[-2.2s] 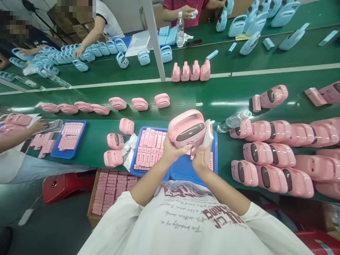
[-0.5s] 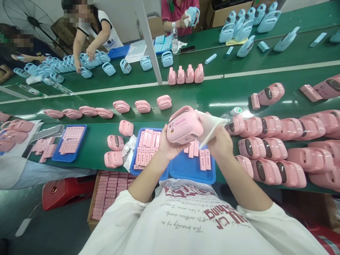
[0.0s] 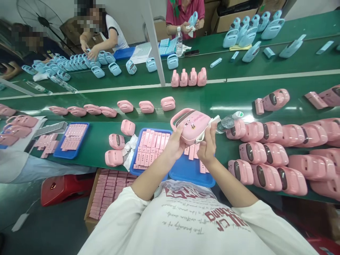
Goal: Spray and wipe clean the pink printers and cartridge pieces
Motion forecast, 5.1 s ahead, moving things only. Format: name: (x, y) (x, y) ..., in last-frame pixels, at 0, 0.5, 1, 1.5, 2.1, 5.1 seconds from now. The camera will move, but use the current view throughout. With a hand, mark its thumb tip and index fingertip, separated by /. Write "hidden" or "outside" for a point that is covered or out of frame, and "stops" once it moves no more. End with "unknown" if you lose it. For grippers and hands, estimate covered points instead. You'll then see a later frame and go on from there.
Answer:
pink printer with handle: (191, 125) (193, 127) (180, 125) (196, 102) (200, 102) (214, 101)
white wiping cloth: (210, 126) (206, 120) (197, 144) (197, 150) (207, 113) hidden
pink cartridge piece: (197, 151) (197, 151) (197, 149) (198, 142) (209, 103) (220, 105)
left hand: (185, 123)/(190, 122) (199, 146)/(189, 126) (184, 131)/(178, 124) (195, 107)/(193, 99) (196, 109)/(194, 101) (124, 126)/(120, 125)
right hand: (203, 141)/(213, 123) (193, 144)/(185, 132) (197, 143)/(199, 140) (197, 145)/(203, 141) (206, 107)/(211, 107) unknown

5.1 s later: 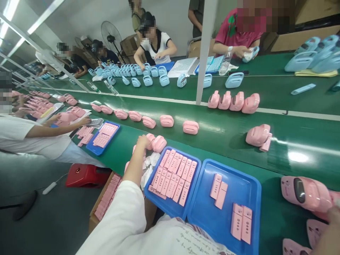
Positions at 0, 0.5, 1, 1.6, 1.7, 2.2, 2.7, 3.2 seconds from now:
pink printer with handle: (191, 127) (192, 127) (193, 145) hidden outside outside hidden outside
white wiping cloth: hidden hidden (325, 204) (309, 189) (242, 179) (248, 232) (265, 223) (286, 246)
clear spray bottle: hidden hidden (298, 207) outside stops
left hand: (150, 137)/(146, 135) (194, 124)/(191, 122) (183, 133)/(188, 125) (221, 180)/(221, 164) (230, 179)/(228, 162) (235, 186)/(234, 171) (248, 210)/(245, 191) (274, 228)/(263, 192)

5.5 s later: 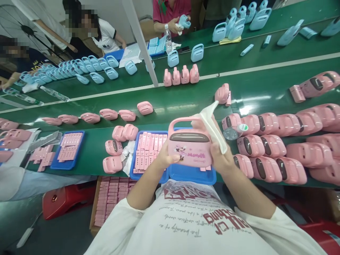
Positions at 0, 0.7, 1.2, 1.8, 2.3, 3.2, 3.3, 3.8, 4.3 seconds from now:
pink printer with handle: (190, 143) (181, 129) (187, 130) (190, 132) (191, 134) (193, 100) (194, 100) (200, 99) (200, 99)
pink printer with handle: (145, 108) (145, 108) (145, 108) (145, 108) (145, 108) (145, 108) (145, 108) (152, 104) (164, 116)
white wiping cloth: (214, 124) (211, 127) (186, 133) (214, 129) (209, 132) (196, 101) (197, 104) (202, 115) (193, 121)
pink cartridge piece: hidden (183, 150) (183, 150) (183, 150) (183, 150) (179, 108) (183, 103) (192, 104) (192, 104)
left hand: (182, 156)/(188, 133) (172, 128)/(177, 127) (176, 124)/(193, 128) (189, 142)/(182, 125) (187, 143)/(187, 123) (183, 116)/(179, 111) (187, 110)/(183, 106) (159, 105)/(156, 98) (161, 114)/(162, 113)
right hand: (209, 137)/(195, 124) (217, 130)/(204, 121) (183, 149)/(175, 143) (214, 127)/(203, 123) (200, 128)/(204, 130) (193, 101)/(196, 103) (194, 100)/(196, 103) (205, 107)/(207, 107) (196, 116)/(195, 117)

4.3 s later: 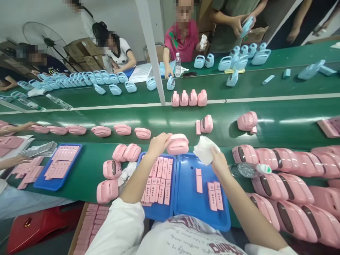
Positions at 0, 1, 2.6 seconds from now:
pink printer with handle: (177, 145) (211, 211) (212, 213)
white wiping cloth: (205, 149) (236, 185) (206, 182)
left hand: (170, 139)/(172, 137) (192, 212)/(194, 180) (207, 204)/(188, 182)
right hand: (209, 145)/(207, 145) (260, 175)/(213, 163) (206, 221)/(201, 182)

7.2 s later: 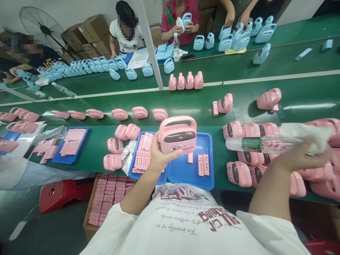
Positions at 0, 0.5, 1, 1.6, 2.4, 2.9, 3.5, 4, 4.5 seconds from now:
pink printer with handle: (177, 136) (181, 137) (183, 140) (187, 134) (190, 127) (202, 125) (202, 102) (202, 103) (207, 106)
pink printer with handle: (160, 114) (160, 114) (160, 114) (160, 114) (160, 114) (160, 114) (160, 114) (160, 114) (172, 113)
white wiping cloth: (305, 136) (254, 136) (192, 133) (201, 139) (210, 144) (215, 135) (206, 113) (206, 118) (197, 127)
clear spray bottle: (258, 145) (239, 148) (244, 146) stops
pink cartridge piece: (191, 157) (191, 157) (191, 157) (191, 157) (191, 157) (191, 157) (188, 116) (195, 107) (199, 109)
left hand: (182, 152)/(166, 133) (186, 152)/(170, 133) (192, 151)/(176, 135) (191, 146)/(180, 132) (187, 138)/(186, 128) (198, 140)/(192, 136) (190, 123)/(186, 121) (196, 116)/(194, 111) (168, 114)/(169, 114)
right hand: (302, 136)/(306, 130) (265, 130)/(258, 135) (188, 150)/(181, 137) (206, 146)/(196, 133) (214, 139)/(214, 139) (207, 123)/(210, 127) (204, 106)/(205, 107) (204, 112)/(205, 109) (206, 123)/(205, 120)

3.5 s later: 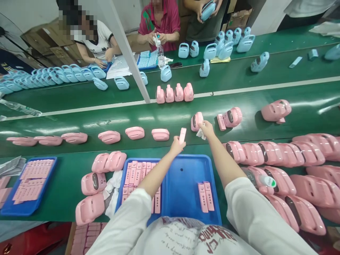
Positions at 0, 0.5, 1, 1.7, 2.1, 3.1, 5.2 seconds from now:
pink printer with handle: (197, 122) (196, 121) (205, 129) stops
pink printer with handle: (160, 135) (160, 135) (164, 138) (143, 200) (149, 241) outside (141, 242)
white wiping cloth: (201, 132) (202, 136) (193, 146) (190, 143) (180, 159) (176, 180) (266, 169)
clear spray bottle: (259, 179) (259, 179) (259, 179) (259, 179) (259, 179) (259, 179) (248, 185)
pink cartridge piece: (182, 135) (188, 125) (195, 132) stops
left hand: (186, 144)/(180, 140) (190, 134)/(188, 127) (159, 135)/(160, 134) (141, 170)/(141, 165) (149, 186)/(148, 180) (141, 232)/(159, 209) (130, 221)/(136, 200)
right hand: (198, 123)/(199, 124) (199, 129)/(199, 125) (202, 142)/(201, 138) (189, 140)/(192, 138) (178, 167)/(179, 155) (178, 191)/(171, 178) (257, 169)/(249, 158)

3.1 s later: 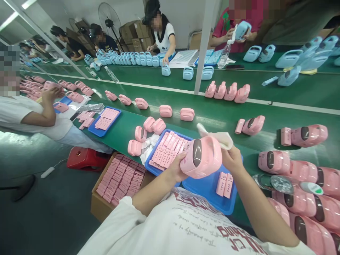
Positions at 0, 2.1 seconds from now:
pink printer with handle: (202, 157) (185, 153)
white wiping cloth: (218, 138) (317, 178)
left hand: (187, 151)/(197, 152) (172, 152)/(174, 146)
right hand: (219, 143)/(212, 138) (304, 170)/(296, 165)

